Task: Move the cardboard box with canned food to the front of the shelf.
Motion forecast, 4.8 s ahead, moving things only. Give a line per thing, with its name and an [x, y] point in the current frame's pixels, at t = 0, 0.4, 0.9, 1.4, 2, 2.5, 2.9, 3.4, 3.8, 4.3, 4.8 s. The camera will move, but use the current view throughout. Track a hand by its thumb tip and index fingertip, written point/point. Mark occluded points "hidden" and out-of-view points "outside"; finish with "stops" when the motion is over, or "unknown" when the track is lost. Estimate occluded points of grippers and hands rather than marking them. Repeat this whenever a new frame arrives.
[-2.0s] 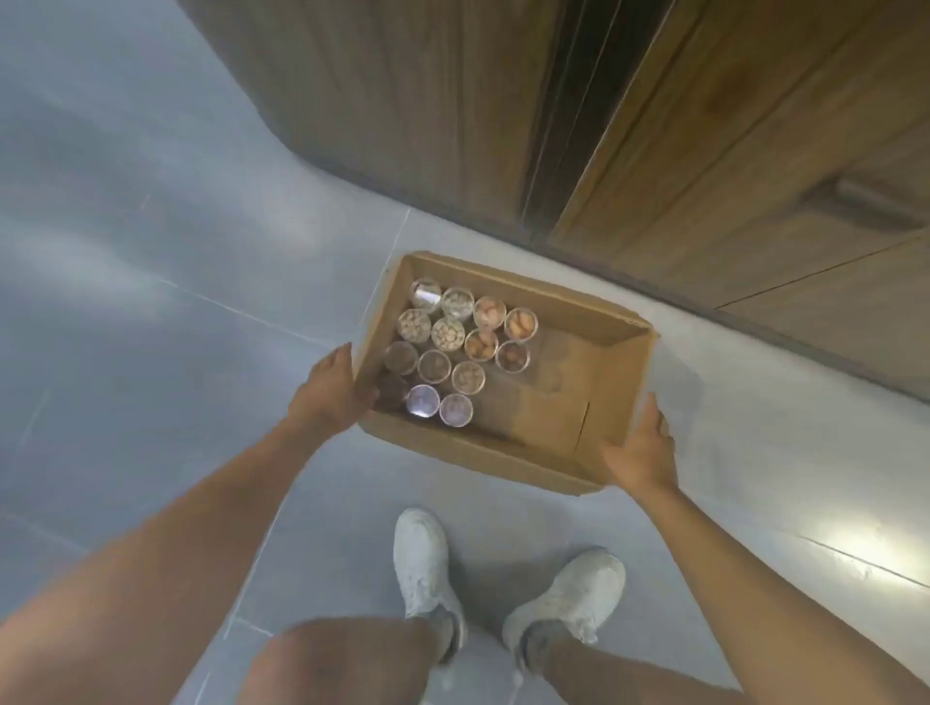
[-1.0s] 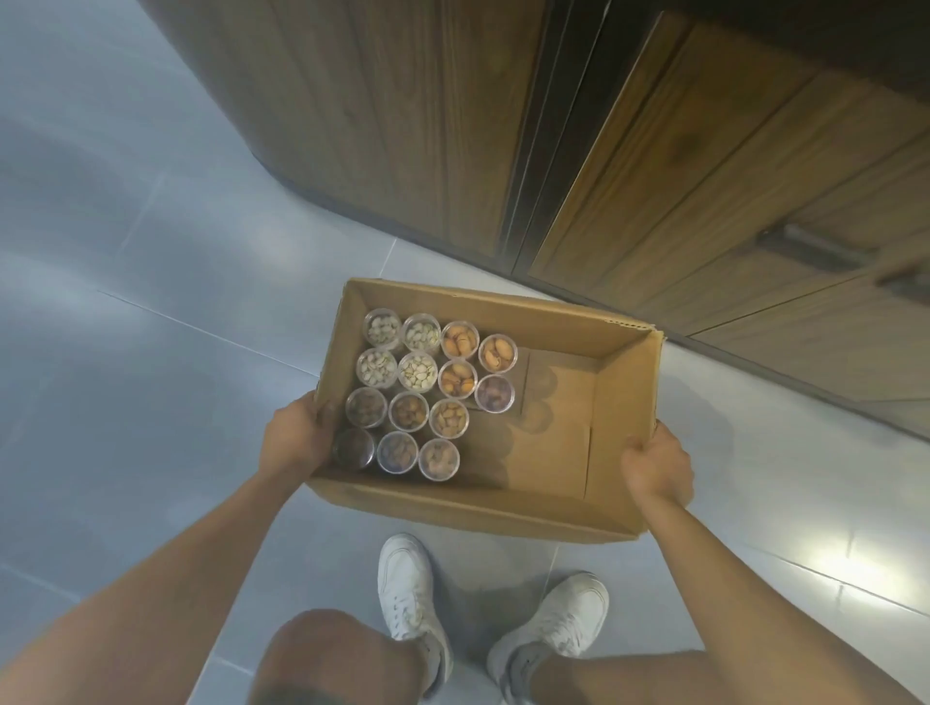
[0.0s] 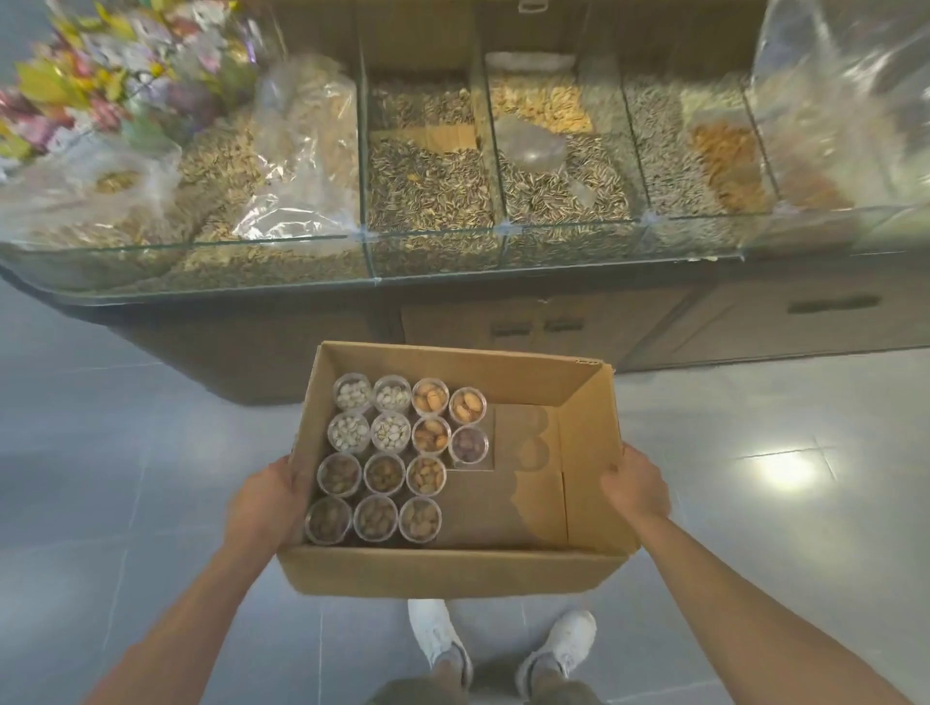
open cardboard box: [458, 470] [623, 498] [899, 576] outside outside outside outside outside outside outside outside
left hand: [301, 469]/[296, 483] [467, 444]/[457, 459] [737, 450]/[714, 458] outside/[912, 412] outside outside outside outside outside outside outside
right hand: [611, 463]/[604, 459] [790, 531]/[781, 525] outside outside outside outside outside outside outside outside outside

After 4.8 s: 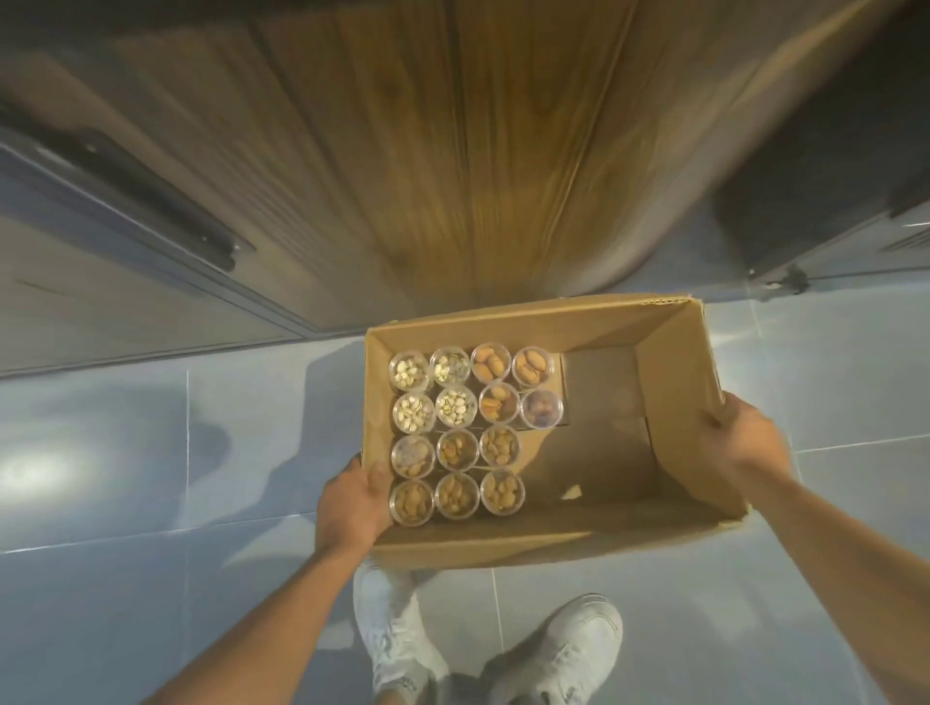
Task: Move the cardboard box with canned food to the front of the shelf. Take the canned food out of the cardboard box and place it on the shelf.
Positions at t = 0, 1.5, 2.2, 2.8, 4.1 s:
clear jar of dark nuts: [541, 408] [541, 408] [535, 390] [592, 408] hidden
left hand: [376, 461]/[373, 465] [423, 419]/[419, 379] [495, 374]/[508, 343] [511, 374]/[538, 335] unknown
right hand: [707, 415]/[709, 410] [621, 422]/[629, 387] [527, 411]/[538, 387] [580, 422]/[600, 402] unknown

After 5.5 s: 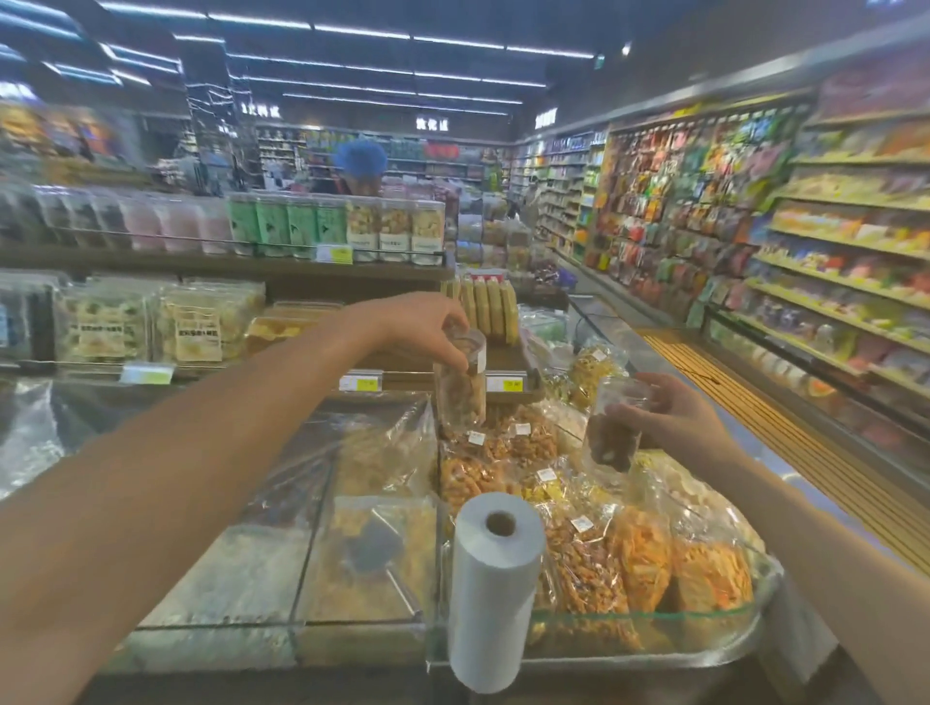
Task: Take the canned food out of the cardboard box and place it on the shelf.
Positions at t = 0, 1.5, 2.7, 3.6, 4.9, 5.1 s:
clear jar of dark nuts: [616, 423] [432, 332] [372, 342] stops
clear jar of orange-brown nuts: [461, 378] [365, 337] [372, 323] stops
left hand: [468, 364]/[468, 331] [352, 331]/[375, 324] [365, 328]/[376, 320] [351, 327]/[359, 312] [244, 638]/[270, 576] outside/[315, 636]
right hand: [604, 408]/[627, 377] [420, 319]/[443, 307] [361, 335]/[379, 326] [377, 355]/[395, 331] [301, 662]/[331, 602] outside/[391, 693]

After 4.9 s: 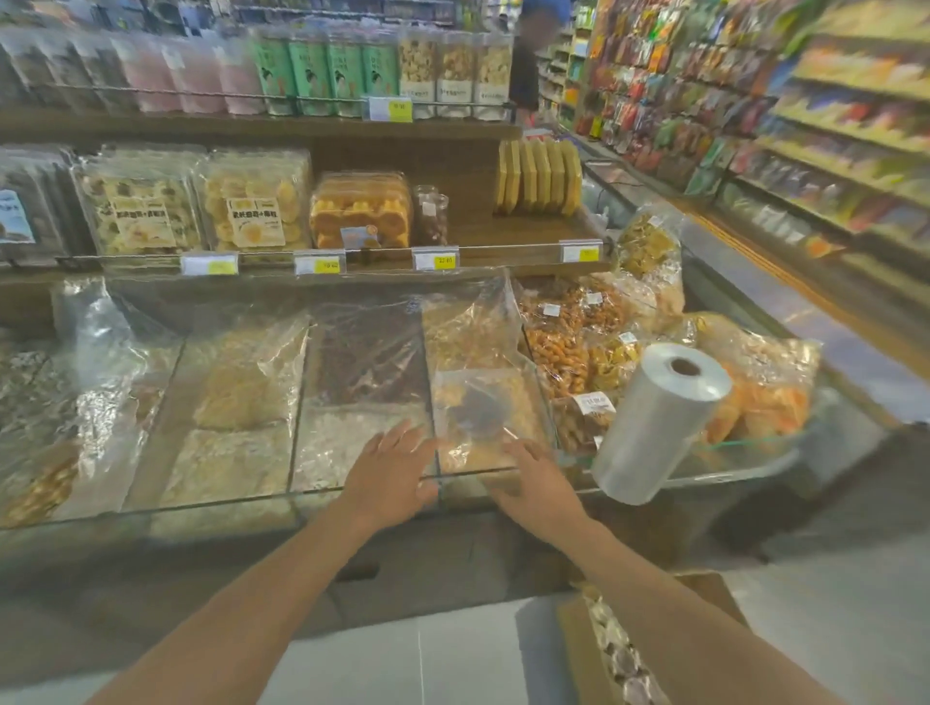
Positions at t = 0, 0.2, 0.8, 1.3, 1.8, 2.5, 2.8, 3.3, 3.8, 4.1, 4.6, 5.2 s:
clear jar of orange-brown nuts: hidden hidden hidden [677, 621] [677, 621] [657, 619] [689, 618] [704, 628] [731, 614] [798, 591] [910, 585] [645, 581]
clear jar of orange-brown nuts: hidden hidden hidden [659, 602] [659, 602] [643, 605] [642, 609] [637, 610] [665, 600] [720, 582] [785, 589] [541, 584]
left hand: [438, 482]/[440, 433] [494, 527]/[497, 474] [695, 616]/[690, 567] [693, 627]/[690, 590] [639, 624]/[646, 602] [626, 613]/[637, 597] [634, 608]/[643, 600] [627, 614]/[636, 602] [658, 604]/[658, 586] [711, 589]/[705, 569] [780, 594]/[745, 570] [542, 596]/[536, 558]
right hand: [495, 493]/[501, 448] [552, 560]/[567, 508] [795, 661]/[795, 628] [766, 651]/[772, 633] [670, 660]/[676, 640] [641, 632]/[645, 620] [666, 626]/[680, 617] [689, 634]/[699, 622] [708, 627]/[727, 611] [760, 606]/[778, 591] [839, 596]/[844, 562] [614, 584]/[627, 539]

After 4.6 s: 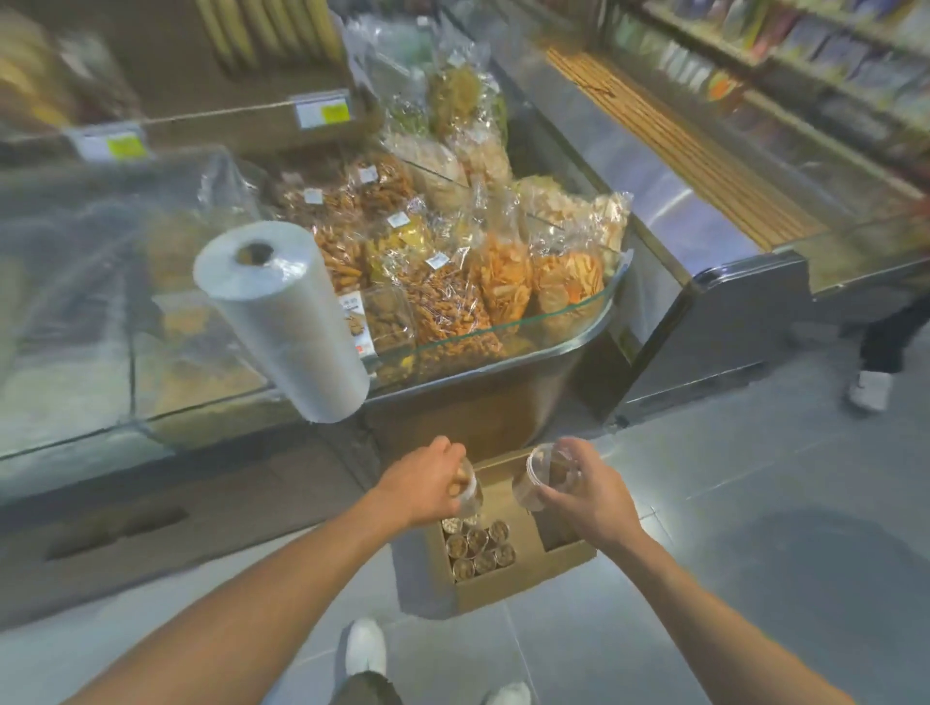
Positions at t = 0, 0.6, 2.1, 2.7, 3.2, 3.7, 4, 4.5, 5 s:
clear jar of orange-brown nuts: [545, 475] [194, 531] [115, 36] [155, 59] [158, 52] [161, 44] stops
clear jar of orange-brown nuts: [464, 490] [131, 544] outside [25, 58] [91, 18] [145, 66] [152, 77] stops
left hand: [472, 493]/[460, 470] [146, 555]/[166, 509] outside [15, 40]/[17, 8] outside [139, 44]/[145, 34] [147, 55]/[138, 40] [123, 54]/[116, 24] [46, 123]/[35, 68]
right hand: [529, 485]/[552, 447] [220, 530]/[263, 472] [84, 27]/[119, 20] [126, 44]/[158, 18] [164, 45]/[185, 16] [197, 65]/[211, 43] [201, 76]/[212, 55] [182, 79]/[196, 56] [134, 135]/[141, 99]

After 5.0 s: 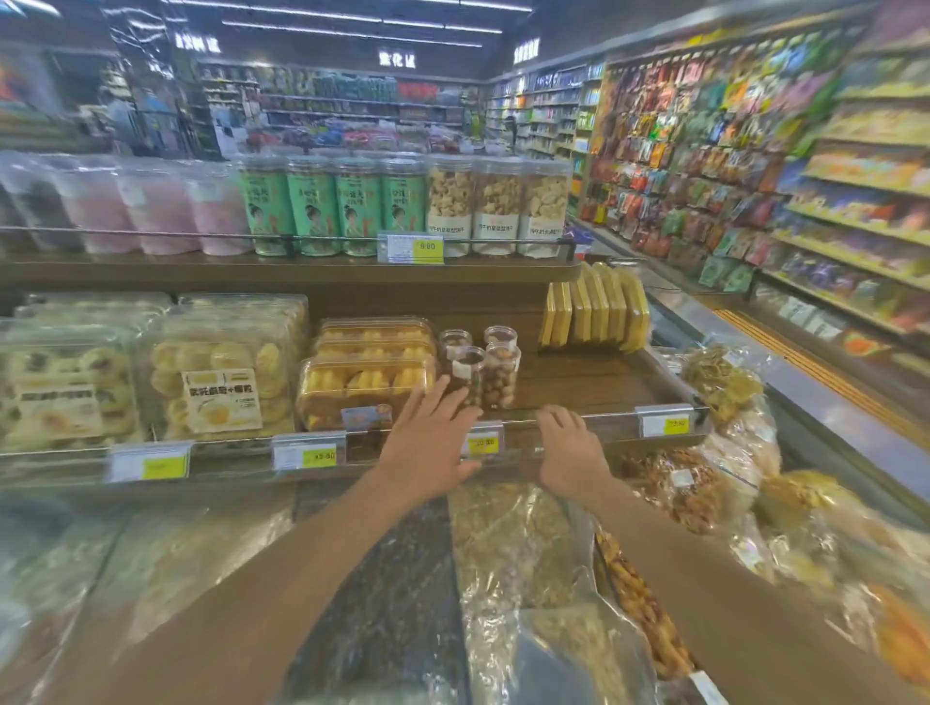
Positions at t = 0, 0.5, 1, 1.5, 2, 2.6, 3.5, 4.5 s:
left hand: [485, 458]/[480, 400] [437, 698]/[444, 586] outside outside outside outside outside outside
right hand: [535, 459]/[538, 418] outside/[537, 639] outside outside outside outside outside outside

